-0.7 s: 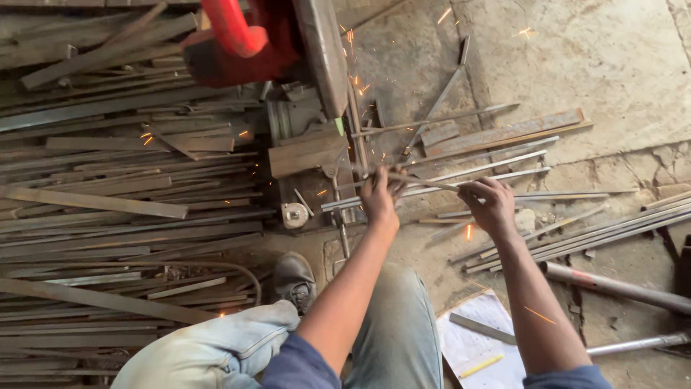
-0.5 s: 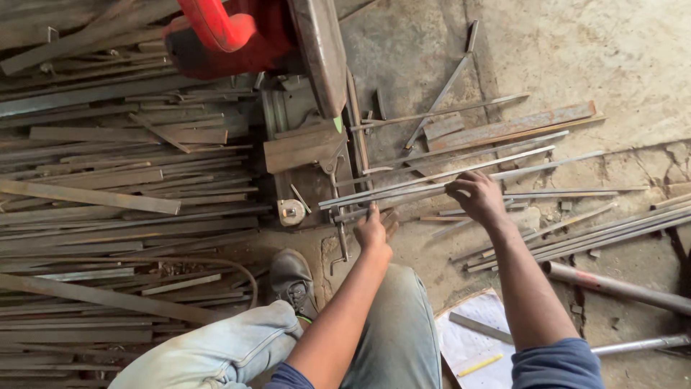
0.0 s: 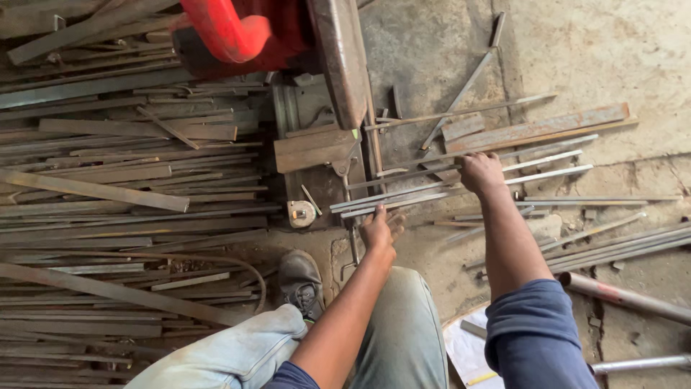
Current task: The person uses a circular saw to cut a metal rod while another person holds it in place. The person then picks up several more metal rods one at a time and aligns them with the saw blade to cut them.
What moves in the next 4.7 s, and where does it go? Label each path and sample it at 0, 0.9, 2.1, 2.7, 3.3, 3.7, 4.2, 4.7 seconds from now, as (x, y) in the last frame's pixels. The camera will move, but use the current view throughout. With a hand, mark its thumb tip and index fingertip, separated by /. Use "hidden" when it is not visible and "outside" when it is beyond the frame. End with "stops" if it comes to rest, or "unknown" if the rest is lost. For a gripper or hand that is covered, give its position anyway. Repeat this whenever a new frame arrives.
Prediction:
gray square metal rod: (486, 158) (453, 209) (449, 197) (462, 204) stops
thin dull metal rod: (460, 112) (460, 112) (460, 112) (460, 112) (468, 130) (484, 172) (463, 144) (463, 144)
long rusty metal rod: (492, 152) (492, 152) (492, 152) (492, 152) (492, 152) (492, 152) (492, 152) (526, 146)
left hand: (381, 206)/(387, 207) (413, 174)/(415, 182) (359, 203)/(366, 205) (377, 205)/(385, 209) (405, 215)/(406, 216) (424, 180)/(432, 186) (415, 242)/(412, 236) (394, 244)/(390, 237)
right hand: (461, 169)/(453, 164) (482, 234)/(470, 233) (447, 208)/(445, 203) (447, 172)/(452, 147) (449, 133)/(437, 125) (451, 189)/(433, 175) (423, 182)/(424, 170) (428, 172)/(429, 154)

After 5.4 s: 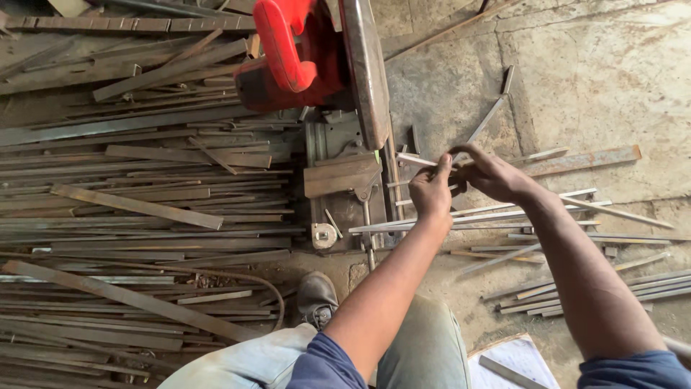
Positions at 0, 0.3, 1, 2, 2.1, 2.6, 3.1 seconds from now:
long rusty metal rod: (536, 192) (544, 196) (540, 124) (534, 316) (536, 278) (565, 221) (488, 314)
left hand: (447, 156)/(452, 166) (440, 151)/(445, 159) (423, 132)/(426, 127) (408, 190)/(417, 194) (413, 193)/(422, 194) (468, 267)/(473, 277) (418, 198)/(426, 206)
right hand: (464, 176)/(452, 156) (499, 187)/(500, 181) (499, 131)/(506, 126) (486, 267)/(493, 261) (520, 258)/(522, 259) (566, 216)/(550, 222) (456, 266)/(458, 254)

